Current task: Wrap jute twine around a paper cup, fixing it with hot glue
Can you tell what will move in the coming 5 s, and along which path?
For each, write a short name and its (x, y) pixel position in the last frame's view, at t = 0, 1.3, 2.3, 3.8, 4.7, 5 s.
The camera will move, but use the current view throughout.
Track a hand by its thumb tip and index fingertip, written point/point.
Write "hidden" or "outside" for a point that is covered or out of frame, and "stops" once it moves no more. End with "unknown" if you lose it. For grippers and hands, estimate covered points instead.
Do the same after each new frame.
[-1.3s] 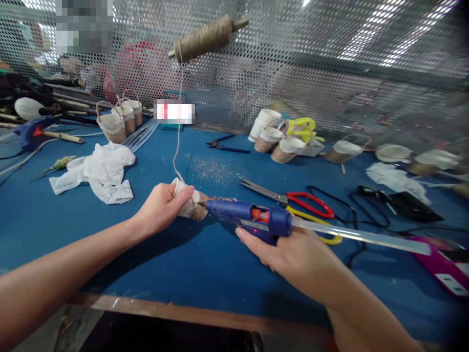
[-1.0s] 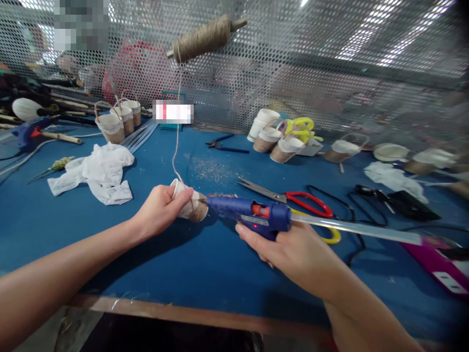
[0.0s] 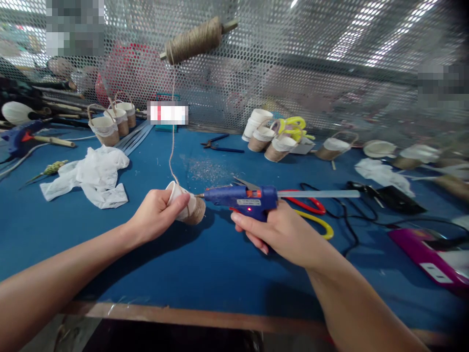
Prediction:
blue hot glue gun: (248, 200) (250, 205) (252, 207) (248, 216) (280, 156) (263, 162)
right hand: (232, 215)/(243, 229) (233, 219)/(247, 235) (233, 222)/(249, 238) (231, 231)/(248, 246) (263, 164)/(261, 168) (253, 166)/(252, 167)

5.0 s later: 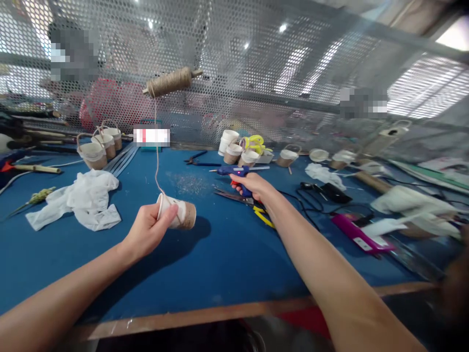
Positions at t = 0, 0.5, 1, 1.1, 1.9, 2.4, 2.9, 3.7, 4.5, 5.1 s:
white paper cup partly wrapped in twine: (178, 213) (180, 216) (184, 222) (185, 224) (189, 228) (189, 228) (188, 221) (181, 217) (188, 231) (185, 228)
blue hot glue gun: (236, 173) (235, 184) stops
left hand: (176, 206)/(174, 224) (180, 212)/(177, 229) (186, 204)/(186, 225) (187, 205)/(189, 225) (185, 223)/(177, 247) (183, 230)/(166, 253) (182, 232)/(183, 245) (184, 207)/(190, 217) (193, 234)/(180, 249) (189, 217)/(190, 234)
right hand: (229, 177)/(229, 177) (194, 177)/(193, 189) (194, 184)/(190, 188) (197, 186)/(194, 189) (190, 196)/(187, 200) (187, 200)/(185, 205) (199, 183)/(190, 197) (193, 227)/(190, 204) (216, 177)/(210, 181) (199, 188)/(198, 196)

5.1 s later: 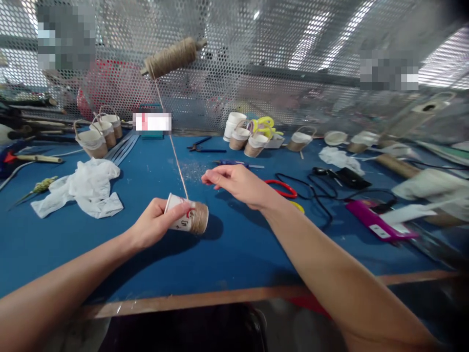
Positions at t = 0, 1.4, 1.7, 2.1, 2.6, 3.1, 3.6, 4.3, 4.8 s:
white paper cup partly wrapped in twine: (188, 215) (197, 240) (195, 232) (190, 219) (189, 214) (186, 208) (182, 206) (183, 211) (183, 211)
blue hot glue gun: (241, 165) (241, 165) (241, 165) (239, 166) (242, 147) (244, 136) (243, 183) (239, 199) (240, 199)
left hand: (192, 204)/(193, 221) (205, 230)/(198, 250) (202, 219)/(197, 240) (197, 205)/(196, 224) (195, 200)/(195, 221) (190, 193)/(188, 215) (186, 198)/(183, 218) (185, 198)/(189, 213) (186, 198)/(189, 213)
right hand: (202, 175)/(201, 183) (193, 179)/(187, 179) (187, 164)/(187, 165) (236, 163)/(235, 162) (239, 169)/(239, 170) (233, 175)/(226, 179) (229, 203)/(241, 212) (234, 205)/(232, 218) unknown

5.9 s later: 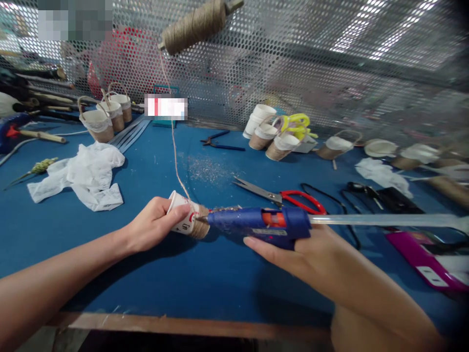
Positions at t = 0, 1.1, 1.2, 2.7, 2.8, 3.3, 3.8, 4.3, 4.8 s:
white paper cup partly wrapped in twine: (188, 217) (191, 220) (192, 220) (190, 218) (190, 219) (189, 212) (190, 209) (195, 219) (196, 223)
blue hot glue gun: (267, 224) (270, 216) (271, 216) (274, 218) (273, 216) (269, 185) (258, 167) (269, 181) (269, 181)
left hand: (193, 204)/(199, 223) (191, 211)/(191, 235) (191, 212)/(192, 234) (189, 211)/(194, 230) (188, 213)/(185, 237) (186, 206)/(187, 227) (188, 204)/(187, 225) (194, 218)/(181, 240) (200, 218)/(196, 237)
right hand: (270, 227)/(248, 242) (250, 227)/(265, 240) (253, 228)/(265, 243) (251, 232)/(272, 247) (250, 231)/(272, 245) (252, 198)/(258, 209) (256, 166)/(256, 166) (180, 192)/(182, 197) (208, 188)/(213, 195)

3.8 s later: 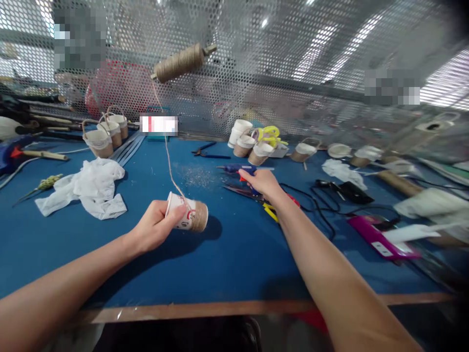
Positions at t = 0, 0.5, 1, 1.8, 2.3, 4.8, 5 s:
white paper cup partly wrapped in twine: (187, 213) (195, 223) (197, 226) (198, 226) (197, 227) (185, 157) (185, 157)
left hand: (186, 205)/(187, 224) (192, 216)/(182, 238) (197, 216)/(195, 233) (191, 222)/(178, 248) (188, 220)/(180, 244) unknown
right hand: (241, 172)/(241, 172) (179, 195)/(181, 200) (202, 190)/(206, 196) (196, 202)/(200, 207) (194, 202)/(198, 208) (191, 47)/(191, 54) unknown

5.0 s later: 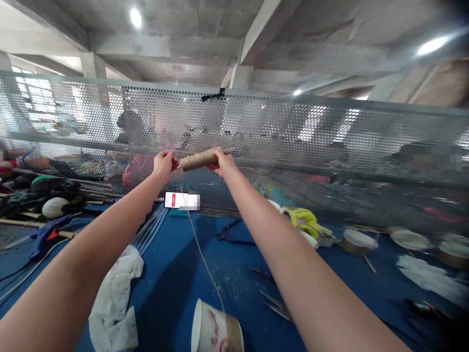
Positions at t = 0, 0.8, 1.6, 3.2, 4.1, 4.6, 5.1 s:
white paper cup partly wrapped in twine: (217, 330) (217, 330) (217, 330) (217, 330) outside outside outside
left hand: (179, 149)/(178, 149) (187, 165)/(181, 163) (185, 165)/(184, 157) (188, 183)/(187, 182) outside outside outside

